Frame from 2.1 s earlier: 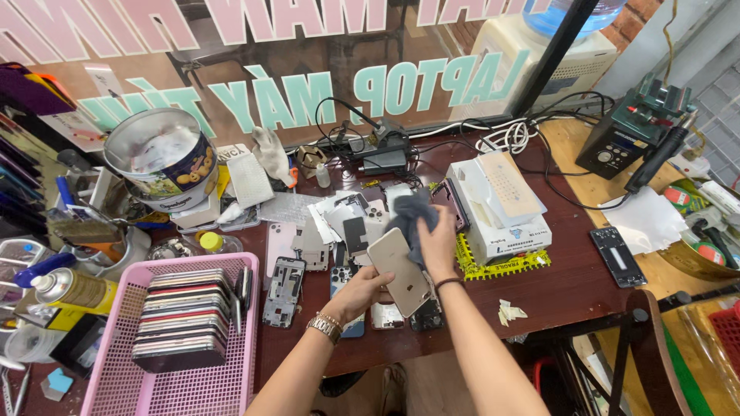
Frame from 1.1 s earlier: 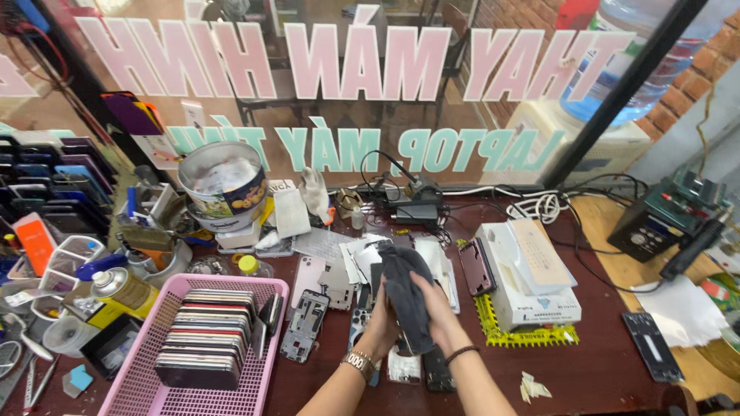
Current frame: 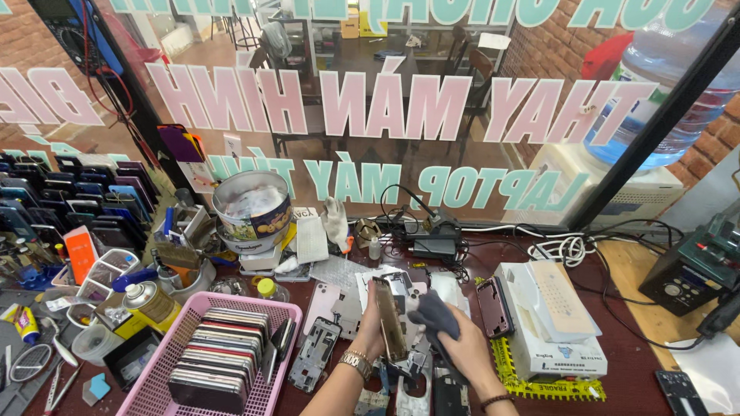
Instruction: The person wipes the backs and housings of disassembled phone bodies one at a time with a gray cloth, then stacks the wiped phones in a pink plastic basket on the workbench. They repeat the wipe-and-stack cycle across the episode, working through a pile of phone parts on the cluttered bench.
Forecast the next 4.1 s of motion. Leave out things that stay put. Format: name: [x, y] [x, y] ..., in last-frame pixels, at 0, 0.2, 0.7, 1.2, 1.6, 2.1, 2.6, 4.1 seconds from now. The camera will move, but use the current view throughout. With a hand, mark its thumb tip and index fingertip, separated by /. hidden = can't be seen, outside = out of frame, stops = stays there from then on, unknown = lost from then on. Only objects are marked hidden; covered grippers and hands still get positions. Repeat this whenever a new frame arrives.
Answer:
gray cloth: [436, 321] [414, 324] [415, 302] [451, 348] [489, 369] stops
rose-gold phone housing: [390, 320] [392, 314] [408, 341] [401, 321] [368, 322] [202, 383] [204, 388] [209, 398]
left hand: [370, 281]/[398, 300] [372, 278]/[402, 294] [387, 284]/[412, 296] [372, 286]/[399, 302] [354, 294]/[355, 304] [196, 373]/[170, 389] [216, 380]/[185, 385] [413, 347]/[412, 344]
right hand: [432, 342]/[429, 308] [429, 341]/[426, 311] [435, 325]/[432, 295] [466, 365]/[469, 340] [402, 345]/[403, 325] [244, 378]/[238, 368] [245, 388]/[234, 380] [438, 346]/[458, 344]

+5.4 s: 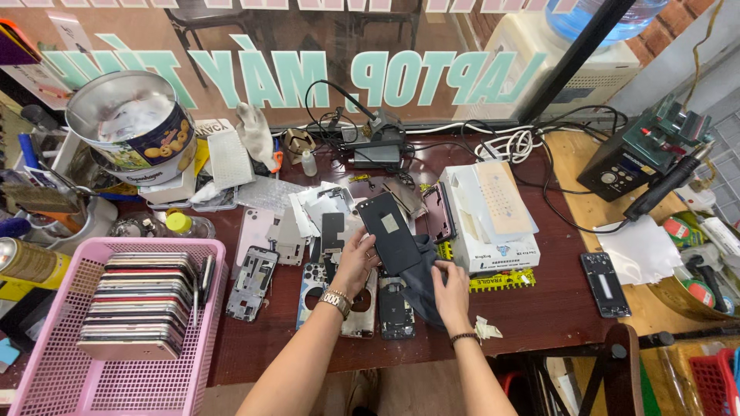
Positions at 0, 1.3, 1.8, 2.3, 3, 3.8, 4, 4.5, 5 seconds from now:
gray cloth: [423, 283] [444, 294] stops
black phone housing: [388, 232] [349, 252] [372, 259] [400, 264] [436, 280] [405, 268] [388, 263] [377, 259] [387, 260]
small beige tape label: [390, 223] [355, 248] [378, 257] [402, 256] [436, 269] [410, 263] [391, 256] [379, 249] [391, 252]
left hand: [374, 236]/[376, 224] [335, 254]/[338, 243] [361, 252]/[365, 242] [391, 258]/[389, 250] [424, 272]/[427, 266] [397, 259]/[398, 250] [380, 257]/[379, 249] [368, 249]/[366, 240] [377, 252]/[374, 240]
right hand: [434, 262]/[439, 259] [361, 241]/[368, 239] [376, 263]/[388, 252] [441, 272]/[443, 273] [481, 333]/[493, 320] [410, 275]/[415, 271] [394, 271]/[399, 267] [382, 263]/[386, 260] [390, 264]/[397, 259]

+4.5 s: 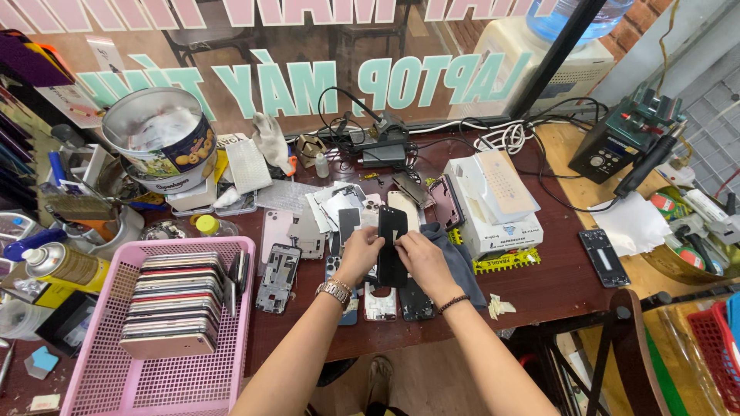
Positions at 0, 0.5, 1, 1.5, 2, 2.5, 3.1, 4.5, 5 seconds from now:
gray cloth: [453, 261] [453, 261] [453, 261] [438, 252] [414, 211] [440, 203] [392, 206] [388, 198] [446, 241]
black phone housing: [392, 246] [401, 247] [406, 261] [395, 250] [402, 242] [399, 238] [386, 256] hidden [313, 221]
small beige tape label: [394, 236] [405, 238] [501, 282] hidden hidden hidden hidden hidden hidden
left hand: [382, 239]/[379, 232] [390, 242]/[386, 232] [397, 253]/[393, 245] [381, 246]/[381, 241] [395, 242]/[394, 238] [390, 238]/[388, 235] [372, 225]/[372, 218] [370, 219]/[371, 217] [297, 227]/[299, 221]
right hand: [397, 248]/[402, 245] [405, 249]/[411, 244] [500, 275]/[507, 276] [443, 278]/[446, 256] [418, 224]/[424, 210] [424, 207]/[431, 186] [400, 239]/[393, 215] [406, 228]/[402, 206] [348, 229]/[342, 217]

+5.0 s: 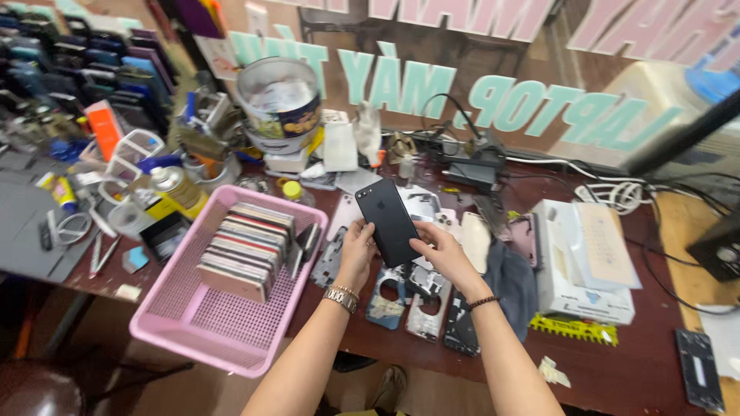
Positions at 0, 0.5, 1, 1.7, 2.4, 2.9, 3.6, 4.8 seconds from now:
gray cloth: [511, 283] [511, 283] [511, 283] [511, 283] [511, 283] [502, 278] [454, 228] [472, 254]
black phone housing: [388, 222] [227, 272] [225, 277] [231, 289] stops
gold phone housing: [475, 239] [475, 239] [475, 239] [474, 245] [468, 251] [448, 254] [439, 276] [415, 253]
left hand: [370, 222]/[373, 216] [213, 269]/[196, 272] [234, 264]/[218, 260] [428, 263]/[430, 260] [437, 263]/[438, 261] [437, 249]/[438, 244] [428, 247]/[440, 248] [406, 244]/[406, 234]
right hand: [418, 240]/[416, 226] [260, 273]/[255, 259] [250, 270]/[244, 251] [467, 254]/[478, 250] [473, 259]/[481, 254] [489, 296]/[506, 275] [447, 245]/[459, 229] [460, 252]/[467, 243]

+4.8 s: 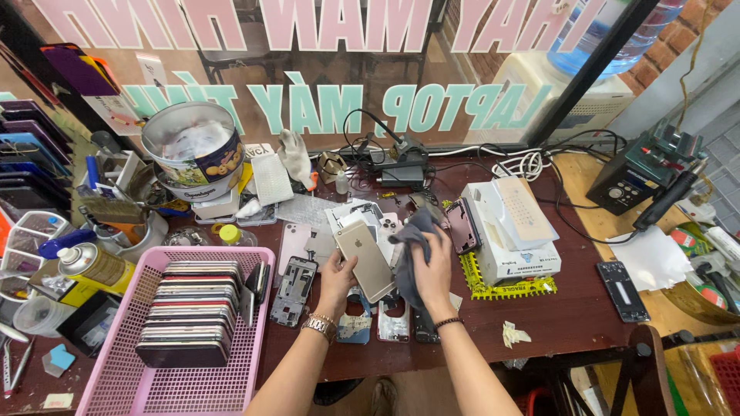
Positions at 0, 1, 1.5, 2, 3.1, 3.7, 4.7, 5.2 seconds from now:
gray cloth: [414, 245] [416, 234] [382, 259] [382, 290] [361, 231] [441, 266] [438, 272] [438, 272]
gold phone housing: [365, 260] [379, 261] [357, 250] [345, 254] hidden [372, 264] [180, 349] [181, 350]
left hand: [355, 254]/[353, 244] [367, 248]/[367, 237] [364, 233]/[349, 228] [346, 233]/[314, 237] [334, 220]/[365, 213] [325, 236]/[371, 231] [167, 347]/[151, 343] [179, 328]/[147, 336]
right hand: [404, 247]/[407, 237] [415, 226]/[411, 219] [377, 254]/[378, 238] [378, 268]/[372, 258] [364, 251]/[369, 229] [409, 257]/[415, 246] [220, 345]/[219, 335] [217, 340]/[216, 324]

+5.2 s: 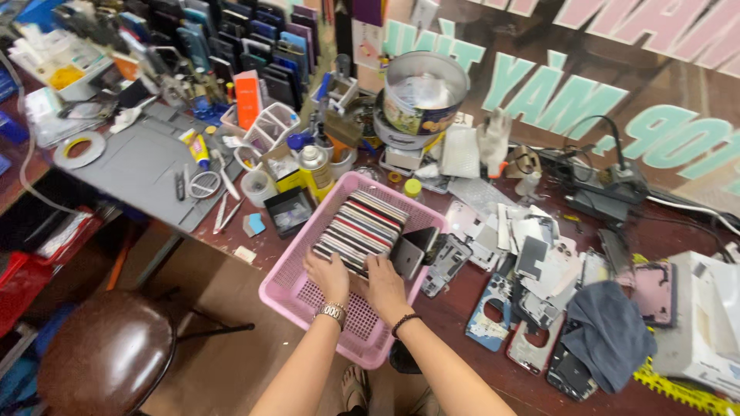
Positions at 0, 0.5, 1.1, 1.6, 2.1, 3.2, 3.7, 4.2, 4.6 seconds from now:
gray cloth: [607, 332] [607, 332] [607, 332] [607, 332] [618, 327] [596, 273] [562, 293] [563, 318] [616, 377]
silver phone housing: [595, 270] [595, 270] [580, 274] [598, 271] [568, 279] [553, 292] [531, 273] [527, 268] [503, 261]
left hand: [336, 251]/[310, 244] [483, 246]/[478, 228] [535, 282]/[534, 276] [541, 275]/[538, 267] [551, 277]/[556, 266] [550, 293]/[552, 280] [541, 270]/[518, 246] [536, 261]/[488, 237] [529, 268]/[474, 253]
right hand: [363, 279]/[368, 265] [525, 259]/[530, 255] [561, 283]/[569, 282] [602, 284]/[600, 285] [579, 346]/[593, 330] [593, 259]/[597, 254] [551, 276]/[541, 268] [557, 301]/[540, 303] [582, 339]/[610, 334]

